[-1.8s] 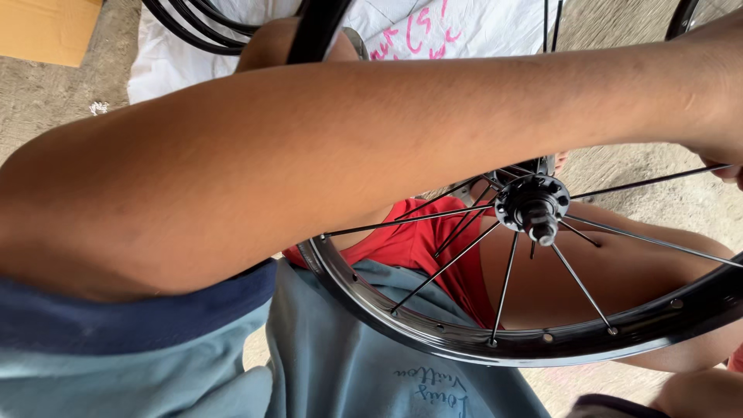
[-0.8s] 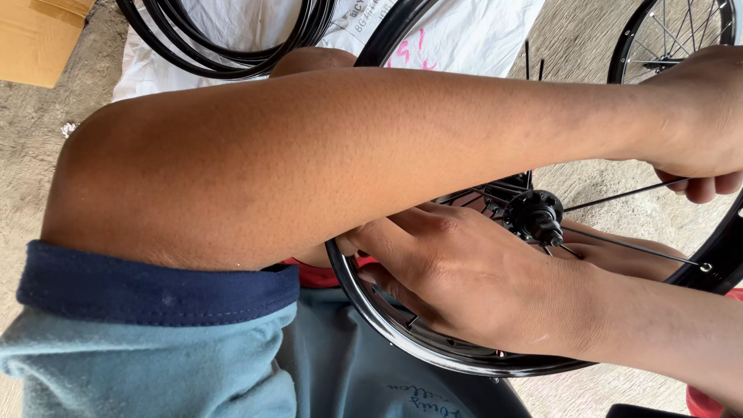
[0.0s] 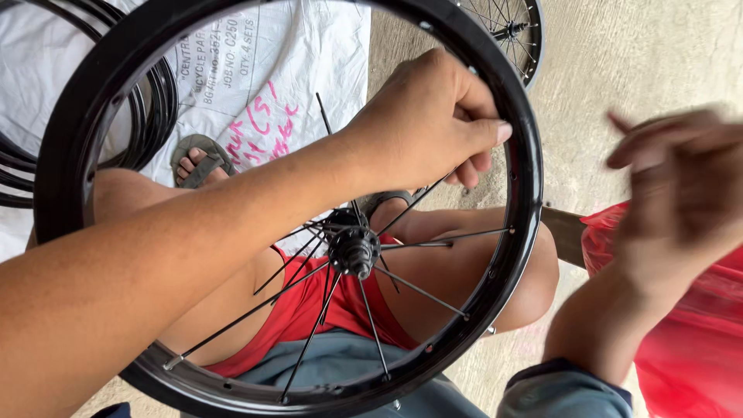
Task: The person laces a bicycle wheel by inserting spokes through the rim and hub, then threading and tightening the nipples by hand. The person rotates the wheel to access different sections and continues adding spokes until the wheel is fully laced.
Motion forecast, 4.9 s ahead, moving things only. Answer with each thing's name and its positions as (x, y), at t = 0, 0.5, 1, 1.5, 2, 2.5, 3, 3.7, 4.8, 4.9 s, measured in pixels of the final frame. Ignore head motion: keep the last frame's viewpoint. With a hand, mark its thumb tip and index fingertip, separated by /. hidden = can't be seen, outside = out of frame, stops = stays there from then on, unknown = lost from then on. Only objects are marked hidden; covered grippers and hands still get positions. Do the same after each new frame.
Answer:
black partly laced bicycle wheel: (319, 215) (334, 204) (343, 206) (349, 203) (351, 197) (348, 196) (346, 196) (344, 196) stops
left hand: (501, 129)/(487, 147) (498, 142)/(481, 161) (481, 136)/(473, 153) (496, 138)/(485, 144) (510, 140)/(495, 151) (504, 133)/(495, 150) (508, 133)/(498, 148) (506, 134)/(494, 151) (507, 141)/(498, 165) (506, 138)/(496, 152)
right hand: (634, 153)/(636, 164) (439, 239)/(437, 191) (432, 233)/(430, 196) (431, 231)/(433, 204) (433, 240)/(436, 213) (431, 236)/(438, 216) (433, 240)/(437, 215) stops

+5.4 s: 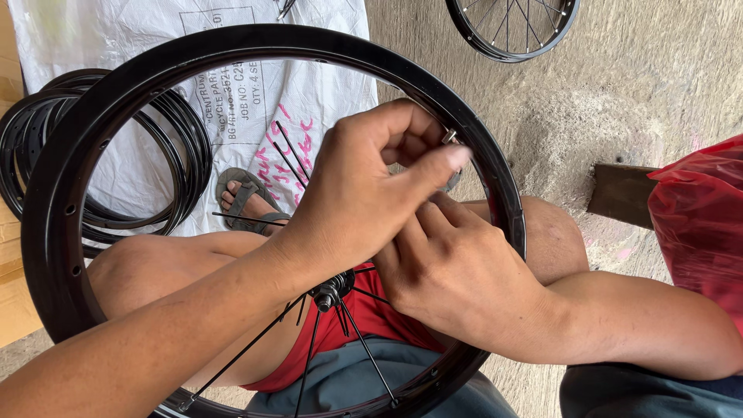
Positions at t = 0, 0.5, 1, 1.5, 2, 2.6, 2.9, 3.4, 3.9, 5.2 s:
black partly laced bicycle wheel: (295, 239) (295, 239) (292, 241) (308, 249) (329, 240) (340, 237) (340, 239) (342, 238) (327, 234) (328, 272)
silver spoke nipple: (449, 136) (452, 137) (458, 135) (464, 134) (474, 122) (481, 118) (472, 117) (475, 115) (473, 122) (461, 160)
left hand: (463, 150)/(459, 151) (454, 147)/(453, 160) (451, 144)/(458, 160) (415, 151)/(412, 147) (299, 262)/(320, 231) (310, 248)/(331, 241) (319, 250)/(342, 245) (313, 249)/(332, 247) (303, 205)/(298, 205) (355, 207)/(359, 191)
right hand: (409, 261)/(406, 235) (408, 265)/(407, 239) (407, 262)/(406, 241) (404, 260)/(408, 230) (430, 245)/(395, 194) (442, 230)/(404, 189) (443, 230)/(406, 189) (440, 229)/(404, 188) (429, 230)/(391, 186) (383, 105)/(346, 91)

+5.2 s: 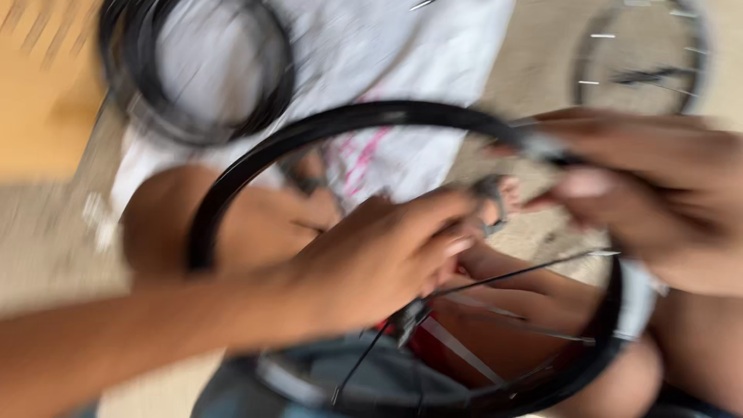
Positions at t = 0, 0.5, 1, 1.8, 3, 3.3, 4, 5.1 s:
black partly laced bicycle wheel: (412, 284) (423, 248) (424, 263) (404, 263) hidden hidden (444, 286) (391, 273)
silver spoke nipple: (602, 252) (601, 243) (600, 234) (593, 242) hidden hidden hidden (557, 239)
left hand: (462, 238)/(469, 225) (518, 197)/(518, 179) (496, 210)/(502, 197) (507, 215)/(496, 209) unknown

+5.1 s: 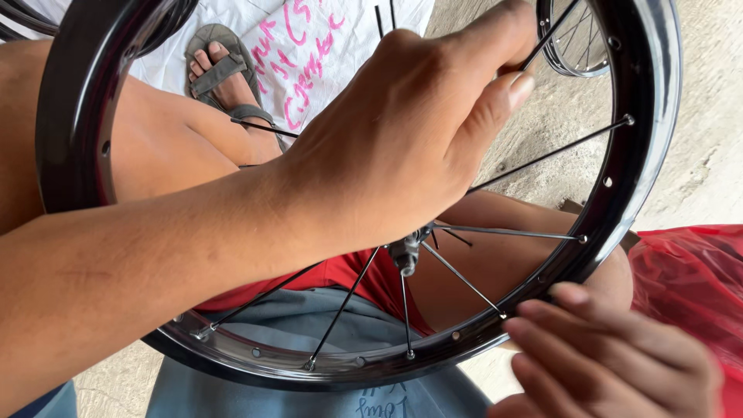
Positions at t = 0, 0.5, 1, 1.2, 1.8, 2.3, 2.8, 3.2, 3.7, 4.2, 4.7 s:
black partly laced bicycle wheel: (383, 192) (385, 182) (319, 176) (300, 147) (240, 64) (278, 77) (364, 168) (399, 191) (403, 193) (393, 188) (403, 193)
silver spoke nipple: (626, 121) (654, 123) hidden hidden hidden outside (652, 88) (695, 157) (694, 167) (683, 161) (709, 190)
silver spoke nipple: hidden hidden hidden hidden hidden outside outside outside (628, 46) (596, 29) (610, 67)
left hand: (535, 81)/(519, 67) (533, 83)/(527, 58) (404, 85)/(406, 93) (360, 76)/(379, 63) outside/(306, 8) outside (503, 62)/(508, 14) (559, 117)/(545, 101) (584, 110)/(560, 108) (556, 59)/(579, 76) (613, 88)/(595, 110)
right hand: (504, 385)/(510, 338) (654, 209)/(677, 159) outside outside outside outside outside outside (675, 10)/outside outside (668, 54)/(699, 6)

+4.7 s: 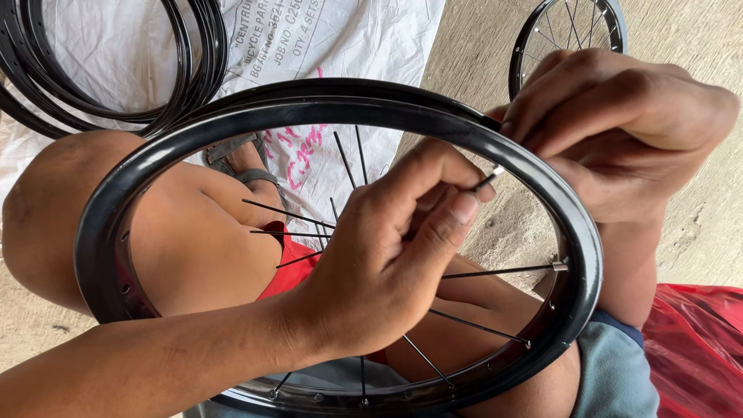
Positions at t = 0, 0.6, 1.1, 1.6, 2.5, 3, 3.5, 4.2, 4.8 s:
black partly laced bicycle wheel: (346, 261) (342, 258) (342, 258) (343, 255) (347, 254) (346, 256) (344, 251) (341, 242) (342, 240)
silver spoke nipple: (498, 171) (501, 172) (490, 158) (483, 157) (489, 155) (492, 153) (493, 151) (508, 153) (517, 158)
left hand: (479, 195)/(477, 205) (481, 192)/(484, 193) (472, 186)/(466, 175) (472, 186)/(467, 180) (478, 173)/(478, 154) (482, 169)/(484, 163) (468, 168)/(486, 156) (480, 176)/(497, 167) (484, 175)/(501, 162)
right hand: (532, 165)/(549, 134) (524, 159)/(539, 140) (520, 132)/(528, 111) (522, 131)/(529, 109) (529, 134)/(528, 120) (523, 135)/(533, 113) (512, 131)/(533, 104) (524, 132)/(541, 115) (531, 139)/(552, 118)

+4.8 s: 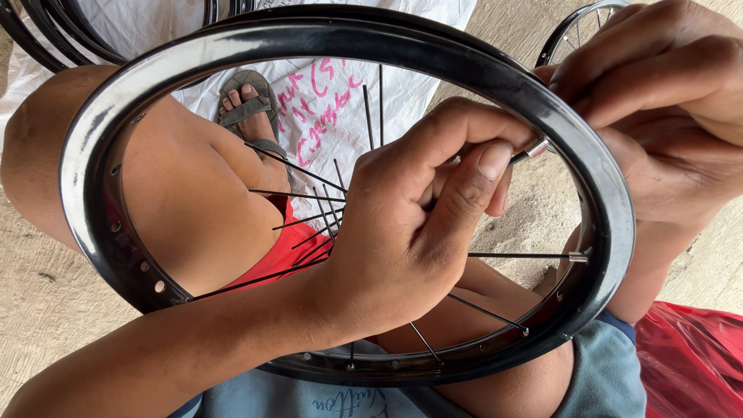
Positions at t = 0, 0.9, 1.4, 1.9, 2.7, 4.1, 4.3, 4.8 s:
silver spoke nipple: (577, 257) (579, 262) (579, 263) (579, 265) (581, 265) (584, 268) stops
silver spoke nipple: (536, 147) (535, 151) (539, 152) (542, 158) (541, 156) (550, 169) (552, 172) hidden
left hand: (504, 155)/(522, 145) (507, 166)/(508, 154) (528, 176)/(515, 165) (519, 190)/(506, 173) (532, 181)/(525, 159) (528, 187)/(517, 183) (529, 185)/(524, 178) (554, 177)/(551, 145)
right hand: (551, 133)/(574, 115) (545, 129)/(568, 125) (530, 124)/(559, 125) (571, 159)/(579, 137) (572, 167)/(575, 143) (588, 176)/(595, 152) (587, 175)/(591, 150) (574, 165)/(578, 140)

